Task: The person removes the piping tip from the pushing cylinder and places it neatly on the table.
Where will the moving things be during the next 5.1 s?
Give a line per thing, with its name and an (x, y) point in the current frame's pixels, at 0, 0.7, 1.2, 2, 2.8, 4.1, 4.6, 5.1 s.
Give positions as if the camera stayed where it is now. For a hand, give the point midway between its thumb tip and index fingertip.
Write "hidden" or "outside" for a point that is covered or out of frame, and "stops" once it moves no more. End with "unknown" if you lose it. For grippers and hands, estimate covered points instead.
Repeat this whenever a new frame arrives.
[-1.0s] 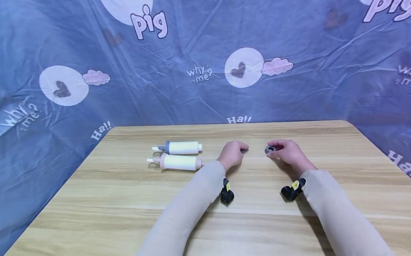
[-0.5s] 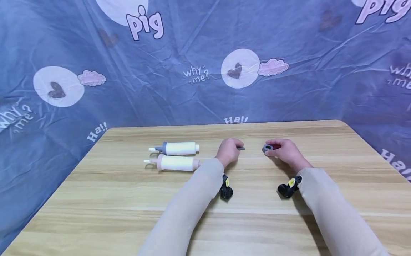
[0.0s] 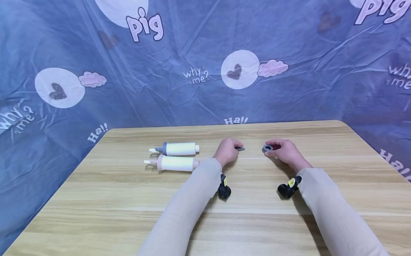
white and pink piping cylinder: (176, 164) (176, 164) (176, 164) (176, 164) (176, 168) (198, 175) (202, 180) (205, 180)
pink screw ring: (196, 164) (196, 164) (196, 164) (196, 164) (196, 166) (223, 173) (228, 177) (230, 176)
pink piping tip: (204, 167) (204, 167) (204, 167) (204, 167) (204, 169) (230, 174) (237, 176) (239, 176)
left hand: (244, 150) (246, 148) (223, 139) (191, 163) (190, 168) (218, 176) (222, 181) (224, 180)
right hand: (271, 149) (272, 147) (272, 144) (267, 155) (264, 161) (237, 172) (231, 179) (233, 180)

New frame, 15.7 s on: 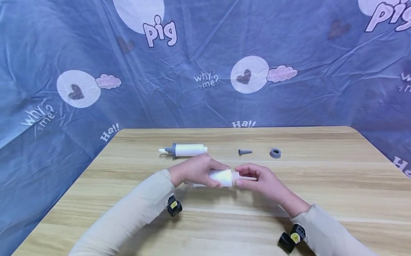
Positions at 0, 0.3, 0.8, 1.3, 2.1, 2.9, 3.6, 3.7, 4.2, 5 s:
white and pink piping cylinder: (212, 178) (208, 181) (208, 180) (208, 180) (203, 178) (187, 174) (184, 171) stops
left hand: (229, 180) (227, 181) (227, 181) (227, 182) (219, 179) (203, 174) (199, 171) stops

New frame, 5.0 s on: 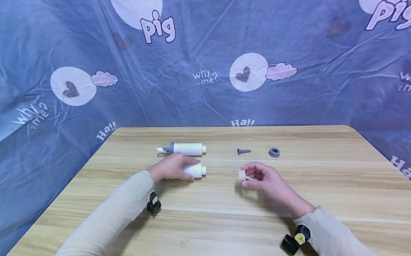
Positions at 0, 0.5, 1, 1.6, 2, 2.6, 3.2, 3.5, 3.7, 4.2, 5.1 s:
pink screw ring: (242, 175) (242, 174) (242, 175) (242, 173) (241, 172) (240, 172) (240, 171) (239, 171) (239, 170) (233, 168) (234, 173)
pink piping tip: (251, 178) (251, 178) (251, 177) (250, 176) (249, 176) (247, 175) (247, 175) (247, 174) (247, 174) (244, 172) (243, 173)
left hand: (199, 171) (201, 172) (205, 172) (226, 171) (235, 170) (242, 172) (243, 174) (243, 174) (242, 173) (237, 169) (237, 174)

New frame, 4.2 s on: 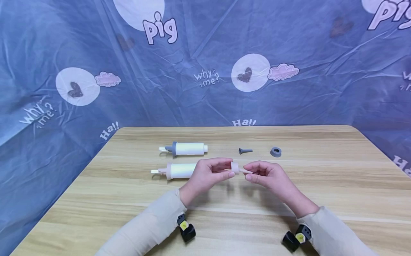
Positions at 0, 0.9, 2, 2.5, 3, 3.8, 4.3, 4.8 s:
pink screw ring: (234, 168) (235, 172) (242, 175) (242, 175) (240, 175) (241, 174) (244, 172) (249, 171)
pink piping tip: (245, 171) (244, 173) (235, 175) (234, 175) (233, 175) (237, 174) (240, 172) (245, 171)
left hand: (238, 169) (238, 174) (244, 178) (244, 177) (243, 177) (245, 176) (247, 174) (252, 173)

